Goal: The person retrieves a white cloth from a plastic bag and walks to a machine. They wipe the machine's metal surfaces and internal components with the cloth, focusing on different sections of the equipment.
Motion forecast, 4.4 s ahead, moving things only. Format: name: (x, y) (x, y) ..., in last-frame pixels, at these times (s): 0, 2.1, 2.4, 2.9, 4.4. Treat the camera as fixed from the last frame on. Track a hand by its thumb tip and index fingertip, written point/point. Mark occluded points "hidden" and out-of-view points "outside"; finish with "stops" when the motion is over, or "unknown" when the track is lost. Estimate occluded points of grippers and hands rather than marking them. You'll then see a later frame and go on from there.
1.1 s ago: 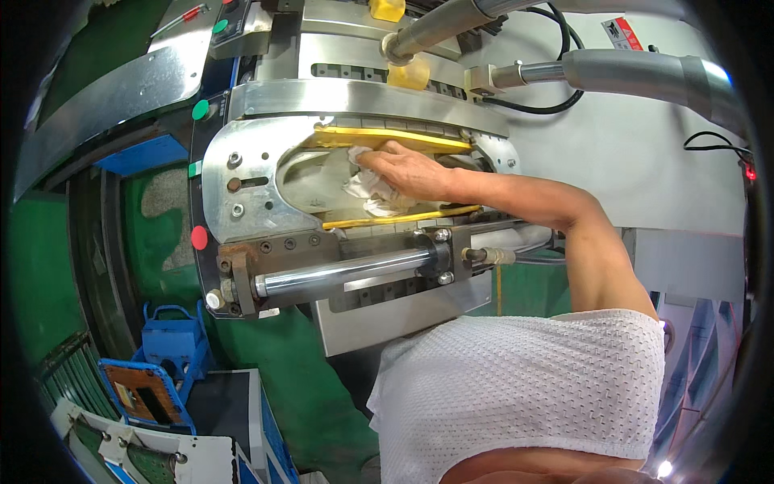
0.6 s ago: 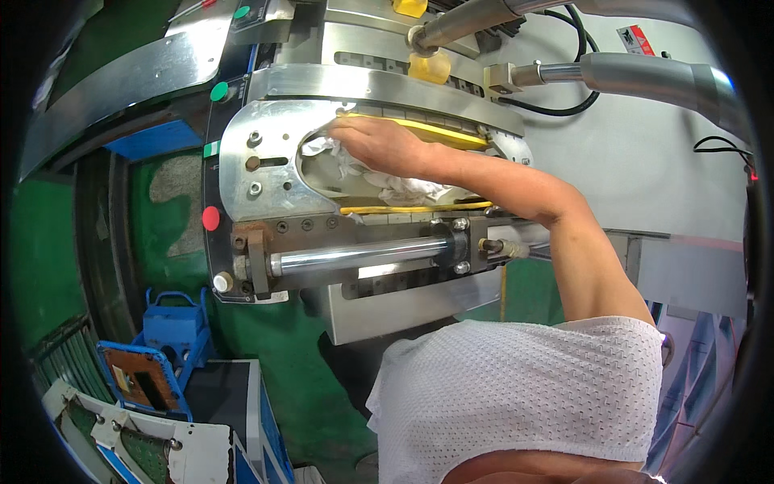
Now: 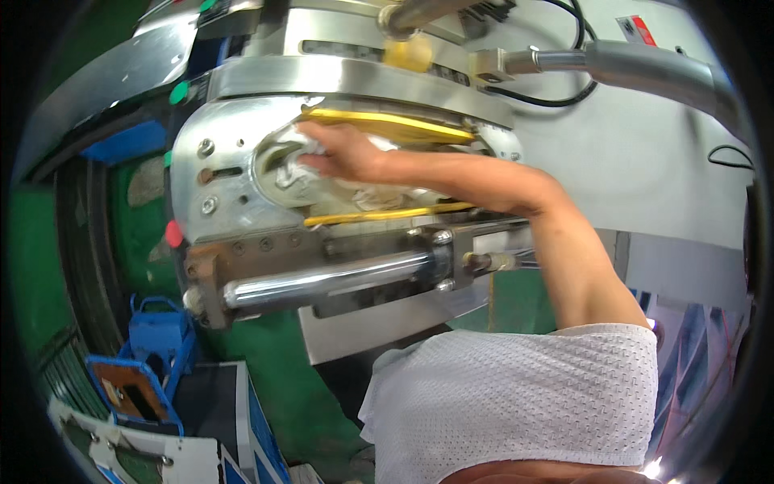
right hand: (301, 163)/(297, 135) (362, 167)/(332, 148) (343, 176)/(304, 161) (369, 179)/(376, 145) (340, 179)/(315, 165)

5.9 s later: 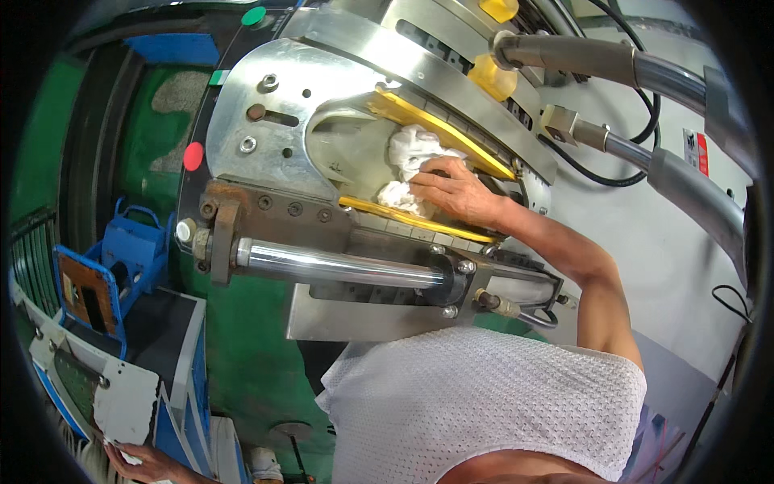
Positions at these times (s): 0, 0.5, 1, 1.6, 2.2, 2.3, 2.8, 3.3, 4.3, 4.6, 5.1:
white wiping cloth: (412, 169) (365, 150) (369, 152) (425, 187) (358, 163) (384, 169) (426, 187) (408, 180) (353, 156) (393, 183) (390, 181)
right hand: (428, 202)/(409, 189) (349, 175)/(320, 148) (347, 171)/(322, 161) (414, 201)/(399, 190) (354, 177)/(331, 166) (395, 185)/(375, 177) (416, 194)/(398, 185) (407, 195)/(389, 184) (352, 171)/(336, 162) (409, 184)/(393, 179) (398, 205)/(394, 195)

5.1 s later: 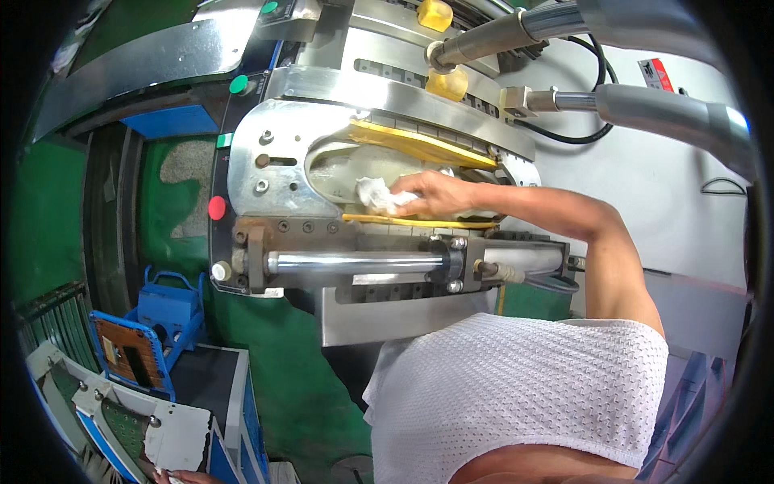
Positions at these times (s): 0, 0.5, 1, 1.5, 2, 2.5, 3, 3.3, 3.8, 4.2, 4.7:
white wiping cloth: (382, 196) (415, 199) (412, 200) (398, 203) (401, 201) (395, 173) (348, 184) (412, 183) (414, 183) (437, 184) (423, 185)
right hand: (394, 214)/(390, 208) (439, 215)/(435, 208) (433, 218)/(426, 208) (421, 218)/(419, 209) (432, 207)/(426, 204) (455, 172)/(452, 162) (360, 182)/(354, 160) (436, 199)/(433, 180) (442, 190)/(436, 177) (473, 191)/(461, 187) (439, 209)/(451, 203)

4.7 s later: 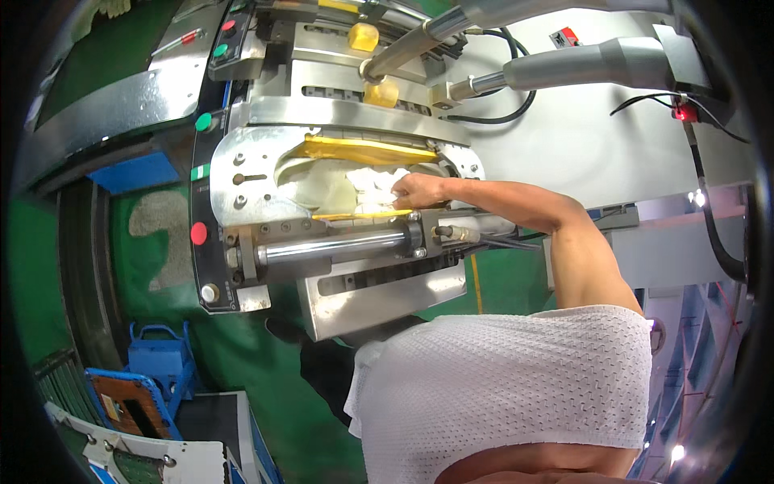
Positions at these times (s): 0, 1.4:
white wiping cloth: (376, 189) (402, 183)
right hand: (395, 206)/(404, 199) (424, 193)/(431, 190)

